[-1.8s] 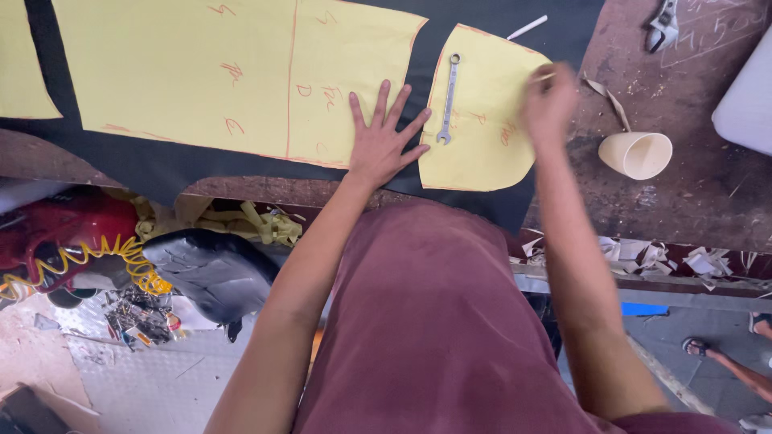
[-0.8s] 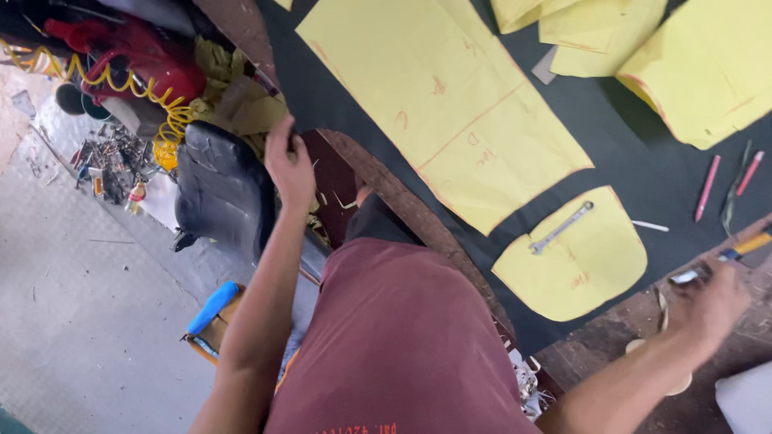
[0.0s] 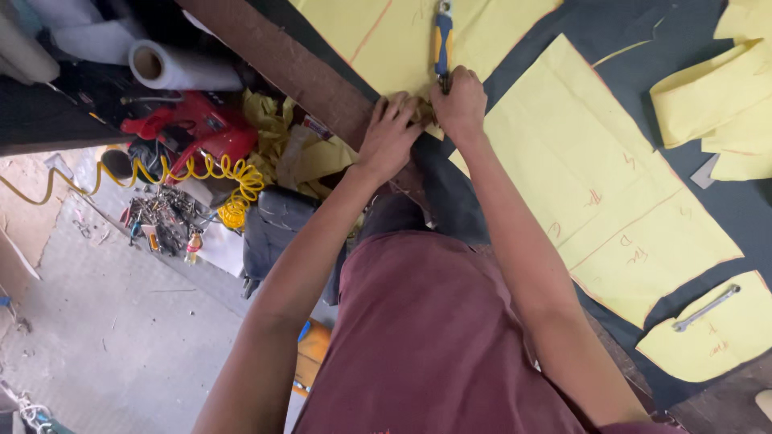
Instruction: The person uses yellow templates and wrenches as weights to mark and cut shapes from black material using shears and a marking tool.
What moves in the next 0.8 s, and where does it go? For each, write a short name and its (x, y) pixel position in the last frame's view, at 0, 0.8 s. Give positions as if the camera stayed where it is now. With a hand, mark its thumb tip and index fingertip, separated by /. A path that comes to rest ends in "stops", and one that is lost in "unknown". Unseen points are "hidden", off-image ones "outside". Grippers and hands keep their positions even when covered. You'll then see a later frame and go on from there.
adjustable wrench with blue and yellow handle: (443, 46) (485, 62)
left hand: (402, 141)/(425, 121) (442, 46)/(459, 30)
right hand: (435, 87)/(450, 90) (607, 128)/(614, 117)

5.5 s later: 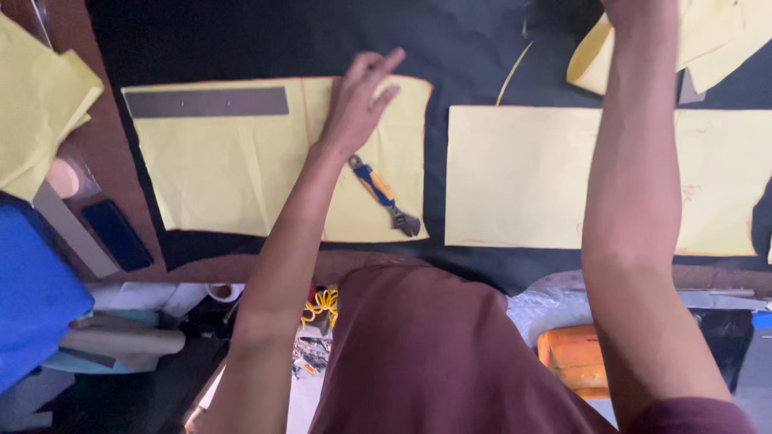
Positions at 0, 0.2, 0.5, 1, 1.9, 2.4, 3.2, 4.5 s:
adjustable wrench with blue and yellow handle: (381, 193) (381, 193) (381, 193) (381, 193) (381, 193) (381, 193) (381, 193) (396, 141)
silver adjustable wrench: hidden (522, 70) (335, 195) (203, 189) (228, 167) (245, 185) (207, 209) (207, 209)
left hand: (401, 101)/(407, 62) (307, 118)/(301, 93) (330, 185)/(333, 168) (225, 183)/(224, 179) (194, 230)/(179, 224) (173, 235)/(158, 230) (147, 253)/(139, 252) (363, 121)/(390, 94)

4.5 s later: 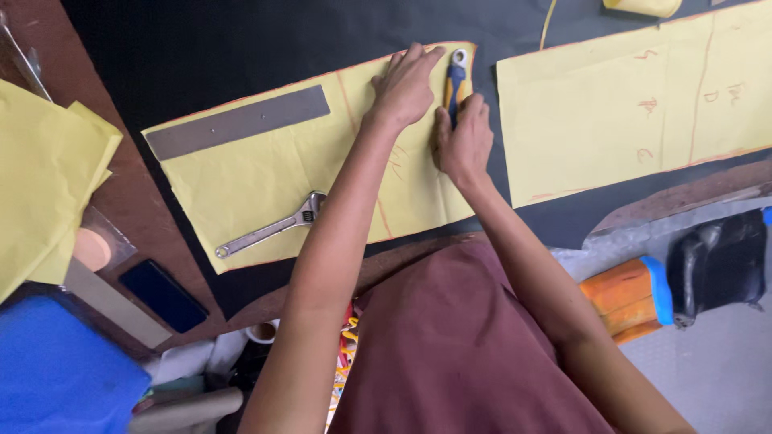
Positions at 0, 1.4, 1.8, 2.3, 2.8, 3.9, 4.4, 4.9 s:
adjustable wrench with blue and yellow handle: (454, 99) (415, 76) stops
left hand: (417, 85)/(440, 48) (385, 207)/(381, 189) (378, 219)/(377, 205) (431, 199)/(446, 181) (528, 87)/(545, 61) (622, 41)/(623, 9) (633, 31)/outside (597, 90)/(586, 64)
right hand: (442, 111)/(464, 107) (464, 212)/(465, 193) (443, 206)/(445, 178) (455, 202)/(452, 187) (559, 104)/(552, 107) unknown

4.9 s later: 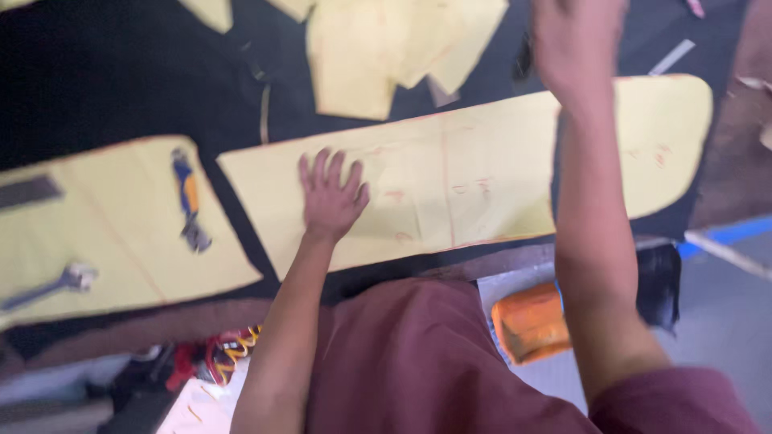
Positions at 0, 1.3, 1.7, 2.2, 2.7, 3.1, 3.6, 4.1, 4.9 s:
narrow metal ruler: (442, 94) hidden hidden (409, 35) (386, 14) (264, 142) (252, 194) (270, 122) (270, 122)
left hand: (366, 190)/(357, 167) (101, 244)/(90, 235) (92, 169)/(83, 151) (79, 167)/(68, 151) (81, 177)/(70, 161) (99, 217)/(88, 204) (111, 248)/(104, 236) (139, 283)/(140, 275) (86, 263)/(75, 254)

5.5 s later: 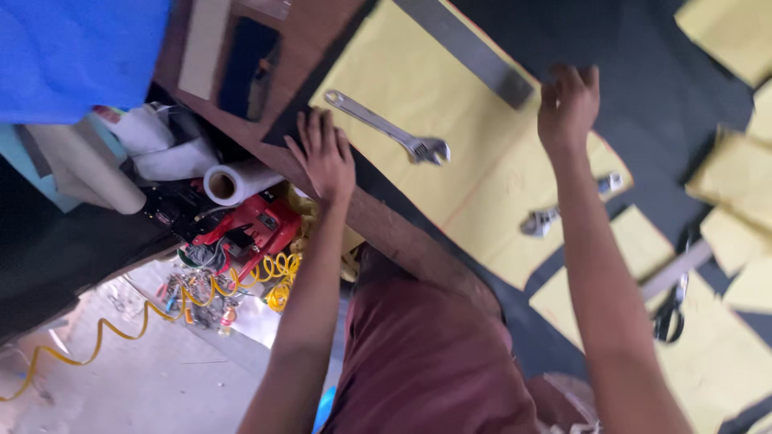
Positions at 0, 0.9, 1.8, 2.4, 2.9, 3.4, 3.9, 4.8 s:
large silver combination wrench: hidden hidden outside (504, 159) (518, 201) (495, 181) (540, 188) (499, 189)
left hand: (336, 131)/(324, 111) (346, 127)/(330, 106) (346, 130)/(328, 108) (357, 118)/(347, 96) (501, 201)/(521, 175) (489, 191)/(504, 181) (519, 186)/(534, 179) (492, 212)/(502, 206)
right hand: (554, 91)/(553, 77) outside outside (518, 204)/(513, 204) (504, 268)/(504, 250) (513, 276)/(524, 278) (506, 273)/(519, 275) (516, 271)/(524, 278)

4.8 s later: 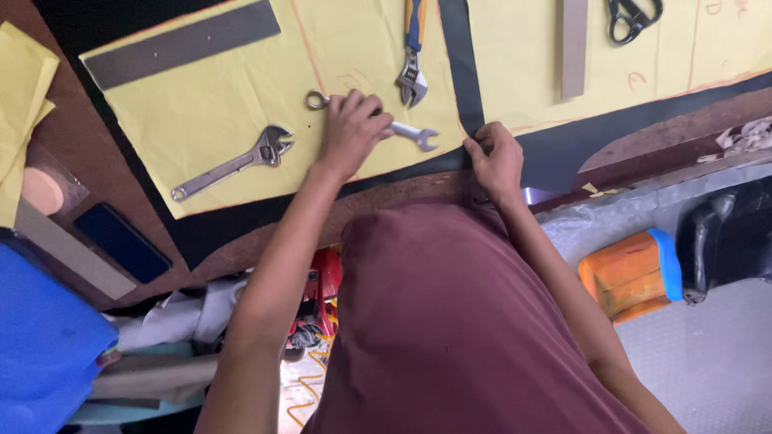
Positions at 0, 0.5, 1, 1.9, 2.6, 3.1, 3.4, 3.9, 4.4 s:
adjustable wrench with blue and yellow handle: (414, 36) (414, 36) (414, 36) outside outside outside outside stops
narrow metal ruler: (574, 39) (574, 39) (574, 39) (574, 39) (574, 39) (574, 39) (574, 39) outside outside
large silver combination wrench: (372, 119) (405, 119) (425, 104) (440, 91) (440, 91) (440, 91) (440, 91) (440, 91) hidden
left hand: (393, 135)/(391, 123) (413, 126)/(407, 110) (463, 92)/(463, 83) outside (418, 15)/outside (400, 19)/outside (447, 23)/outside (451, 13)/outside outside
right hand: (467, 140)/(481, 135) (499, 134)/(503, 128) (594, 80)/(588, 69) outside outside (498, 79)/(498, 52) (489, 84)/(488, 57) (585, 29)/(596, 1) outside

